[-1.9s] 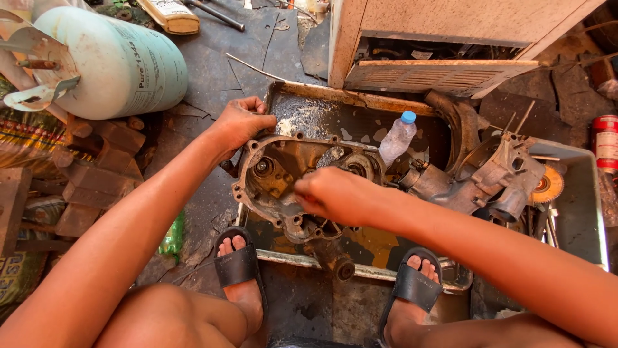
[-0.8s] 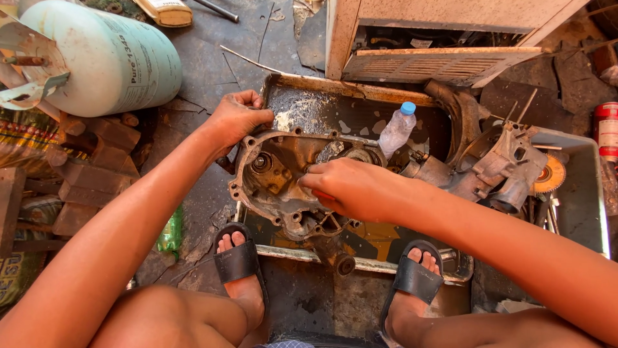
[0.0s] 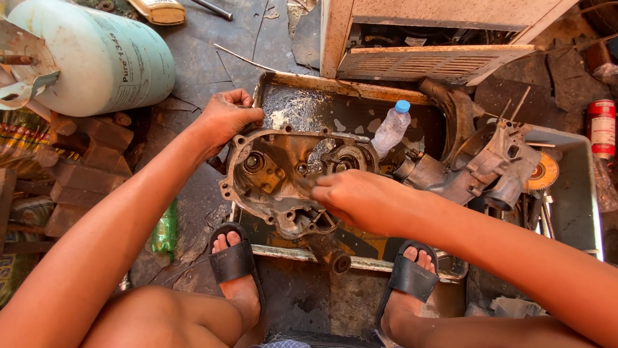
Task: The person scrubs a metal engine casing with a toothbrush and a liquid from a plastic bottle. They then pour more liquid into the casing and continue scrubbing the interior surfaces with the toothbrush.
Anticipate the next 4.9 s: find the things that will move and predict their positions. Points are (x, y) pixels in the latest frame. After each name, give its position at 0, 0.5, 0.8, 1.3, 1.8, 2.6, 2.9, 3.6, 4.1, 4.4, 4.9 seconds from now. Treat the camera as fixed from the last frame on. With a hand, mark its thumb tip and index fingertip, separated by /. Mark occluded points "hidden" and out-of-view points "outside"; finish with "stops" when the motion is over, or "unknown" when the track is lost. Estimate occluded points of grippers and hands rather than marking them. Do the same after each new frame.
small brush with orange and yellow handle: hidden hidden hidden (333, 171) hidden hidden hidden (305, 180) (303, 183) (310, 188) (322, 183)
left hand: (266, 116)/(251, 108) (271, 116)/(256, 108) (270, 116)/(255, 107) (271, 115)/(255, 108) (267, 116)/(252, 108) (277, 116)/(260, 103) (275, 116)/(258, 104) (280, 116)/(263, 105) stops
right hand: (334, 203)/(323, 207) (328, 190)/(320, 191) (327, 202)/(331, 207) (328, 172)/(323, 173) (334, 166)/(332, 166) (316, 200)/(309, 199) (302, 202)/(301, 205) (300, 183)/(299, 184) (300, 186)/(298, 187) (302, 189)/(296, 190) (320, 179)/(311, 187)

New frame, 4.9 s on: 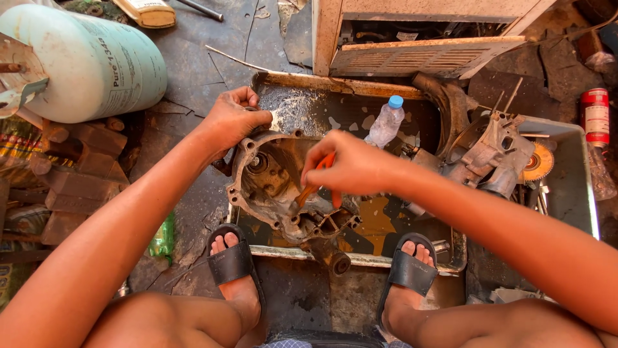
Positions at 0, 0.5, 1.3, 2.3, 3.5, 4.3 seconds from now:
small brush with orange and yellow handle: (314, 181) (324, 212) (323, 210) hidden (307, 197) (304, 205)
right hand: (311, 177)/(303, 185) (318, 220)/(316, 228) (314, 216)/(312, 222) (320, 190)/(314, 194) (306, 202)/(309, 206) (299, 210)/(308, 216)

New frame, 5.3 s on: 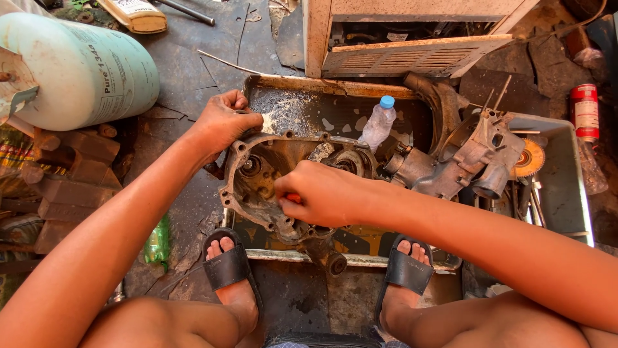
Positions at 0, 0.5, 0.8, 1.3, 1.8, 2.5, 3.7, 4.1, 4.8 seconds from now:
open metal engine casing: (296, 186) (296, 187) (295, 189) (290, 193) stops
small brush with orange and yellow handle: (291, 197) (292, 197) (299, 196) (298, 198) (296, 204) (284, 199) (279, 199) (278, 212) (280, 211)
left hand: (264, 121)/(240, 109) (264, 120)/(238, 109) (264, 123)/(237, 111) (261, 128)/(233, 115) (256, 129)/(230, 118) (253, 131)/(225, 122) (257, 130)/(229, 120) stops
right hand: (287, 203)/(292, 209) (286, 206)/(288, 211) (297, 202)/(298, 204) (292, 205)/(295, 209) (290, 209)/(298, 216) (274, 205)/(274, 212) (268, 197)/(263, 204) (265, 228)/(266, 230) (272, 216)/(269, 224)

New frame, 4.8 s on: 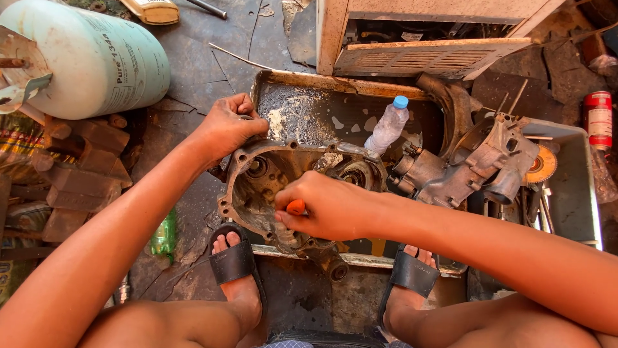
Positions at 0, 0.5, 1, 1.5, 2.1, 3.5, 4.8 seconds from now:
small brush with orange and yellow handle: (294, 208) (297, 199) (294, 189) (285, 183) (281, 177) (286, 171) (279, 179)
right hand: (285, 214)/(282, 221) (278, 209)/(276, 221) (272, 204)/(270, 215) (265, 193)/(261, 201) (262, 179)/(257, 185) (268, 167)/(269, 170) (254, 174)/(249, 184)

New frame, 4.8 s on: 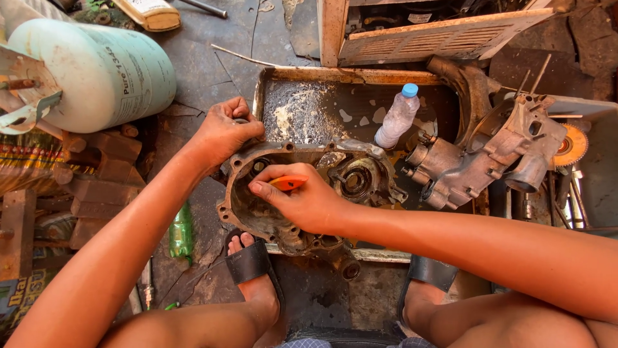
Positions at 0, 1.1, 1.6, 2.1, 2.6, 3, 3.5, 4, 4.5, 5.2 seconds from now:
small brush with orange and yellow handle: (281, 185) (284, 230) (269, 200) hidden hidden hidden hidden (264, 192) (262, 191) (292, 183)
right hand: (255, 181)/(252, 191) (290, 208)/(260, 211) (275, 225)/(273, 215) (280, 202)/(263, 192) (291, 201)/(278, 195) (286, 210)/(281, 206) (289, 216)/(276, 212) (284, 221)/(278, 215) (274, 219)/(268, 211) (293, 197)/(290, 183)

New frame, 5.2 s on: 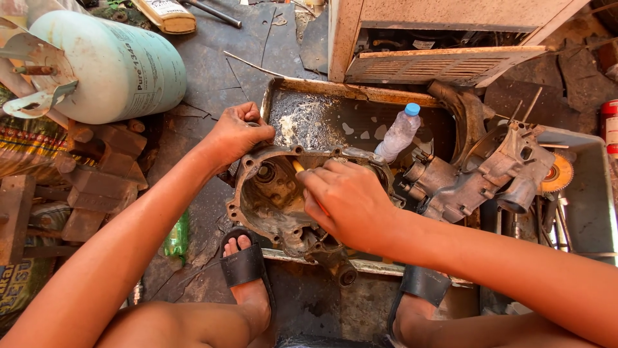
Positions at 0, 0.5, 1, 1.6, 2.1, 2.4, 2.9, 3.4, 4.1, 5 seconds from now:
small brush with orange and yellow handle: (307, 182) (290, 174) (290, 179) (291, 171) (288, 177) (291, 180) (291, 179) (285, 183) (274, 209) (274, 225)
right hand: (308, 194)/(304, 182) (299, 202)/(290, 182) (293, 205)/(290, 189) (295, 195)/(290, 181) (296, 210)/(287, 186) (293, 209)/(289, 188) (298, 208)/(290, 185) (304, 212)/(287, 192) (293, 233)/(276, 216) (303, 249)/(278, 236)

